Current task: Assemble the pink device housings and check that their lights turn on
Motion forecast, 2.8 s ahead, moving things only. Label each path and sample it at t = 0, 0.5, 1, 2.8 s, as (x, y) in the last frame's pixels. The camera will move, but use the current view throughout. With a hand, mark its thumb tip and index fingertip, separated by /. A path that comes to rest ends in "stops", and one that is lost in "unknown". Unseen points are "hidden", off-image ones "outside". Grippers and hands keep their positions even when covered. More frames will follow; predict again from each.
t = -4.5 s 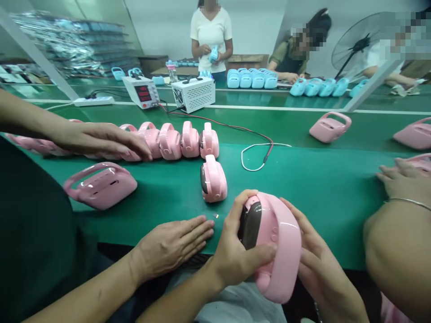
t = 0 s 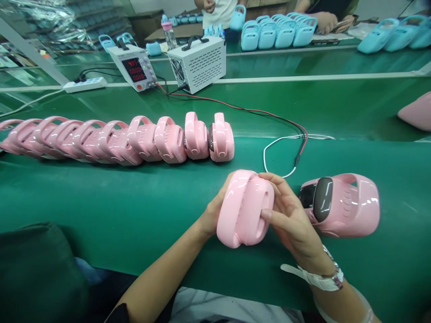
pink speaker housing: (245, 208) (245, 211) (238, 200) (231, 193)
pink speaker housing: (341, 205) (341, 205) (341, 205) (325, 204)
left hand: (244, 191)/(248, 173) (248, 200)/(250, 176) (250, 206)/(227, 168) (217, 183)/(225, 164)
right hand: (258, 208)/(261, 177) (259, 214)/(262, 181) (262, 196)/(262, 192) (303, 228)/(366, 171)

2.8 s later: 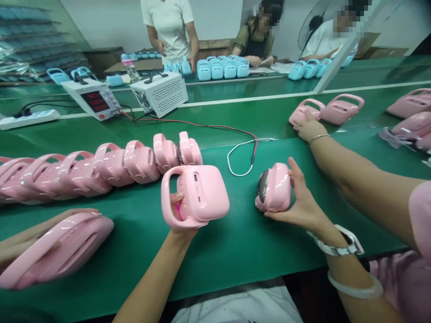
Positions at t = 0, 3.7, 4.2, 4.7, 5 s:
pink speaker housing: (199, 195) hidden (270, 123) stops
pink speaker housing: (274, 188) (208, 230) (204, 227) (190, 195) (203, 203)
left hand: (184, 187)/(192, 173) (204, 232)/(188, 204) (204, 231)/(185, 204) (184, 191)/(174, 173) (206, 205)/(189, 178)

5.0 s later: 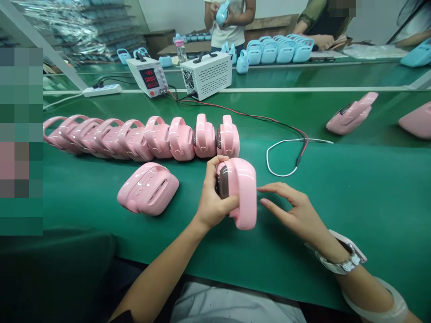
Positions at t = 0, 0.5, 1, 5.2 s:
pink speaker housing: (238, 191) (233, 190) (239, 195) (362, 110)
pink speaker housing: (148, 189) (148, 189) (148, 189) (259, 204)
left hand: (244, 195)/(229, 162) (238, 196)/(226, 170) (245, 202)/(230, 172) (266, 201)/(245, 165)
right hand: (261, 199)/(256, 193) (255, 208)/(251, 197) (254, 216)/(249, 199) (286, 199)/(275, 172)

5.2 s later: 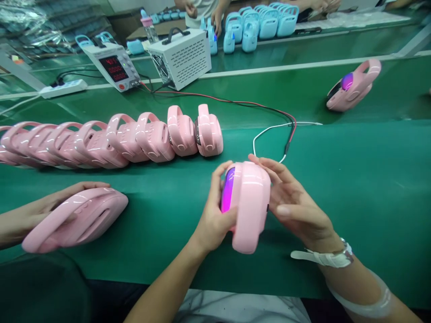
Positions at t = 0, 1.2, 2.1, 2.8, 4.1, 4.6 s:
pink speaker housing: (245, 205) (221, 189) (231, 188) (278, 153) hidden (369, 96)
pink speaker housing: (78, 219) (78, 219) (78, 219) (78, 219) (153, 217) (235, 217)
left hand: (250, 204)/(227, 163) (234, 193)/(197, 157) (242, 200)/(203, 160) (233, 197)/(212, 161) (118, 227)/(139, 217) (239, 219)/(241, 173)
right hand: (270, 204)/(258, 168) (265, 188)/(268, 195) (252, 215)/(246, 214) (314, 137)/(309, 159) (297, 87)/(285, 86) (237, 260)/(239, 162)

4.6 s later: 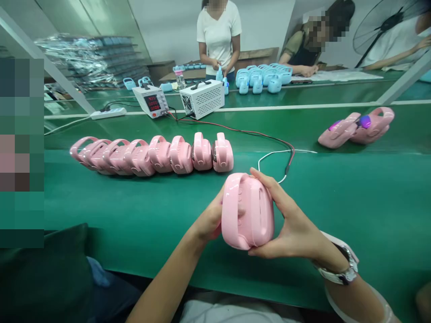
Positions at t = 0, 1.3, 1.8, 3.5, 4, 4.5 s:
pink speaker housing: (247, 211) hidden (231, 207) (213, 199) (223, 204) (228, 202)
small black memory card: hidden hidden (252, 210) (263, 215) stops
small metal-tipped test plug: (264, 217) (264, 217) (250, 204) (247, 211) (274, 192) (269, 196)
right hand: (247, 251)/(251, 172) (260, 196)/(256, 186) (248, 201)/(251, 204) (272, 190)/(278, 201) (280, 188)/(283, 199) (273, 193)/(275, 198)

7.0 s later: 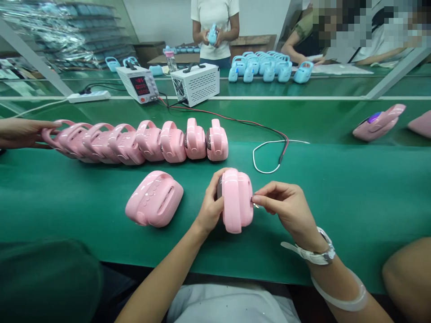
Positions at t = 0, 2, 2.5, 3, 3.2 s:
left hand: (236, 193)/(232, 173) (238, 199)/(234, 173) (240, 202)/(236, 175) (242, 205)/(236, 176) (243, 206)/(236, 176)
right hand: (246, 201)/(256, 199) (257, 201)/(253, 189) (251, 199)/(255, 192) stops

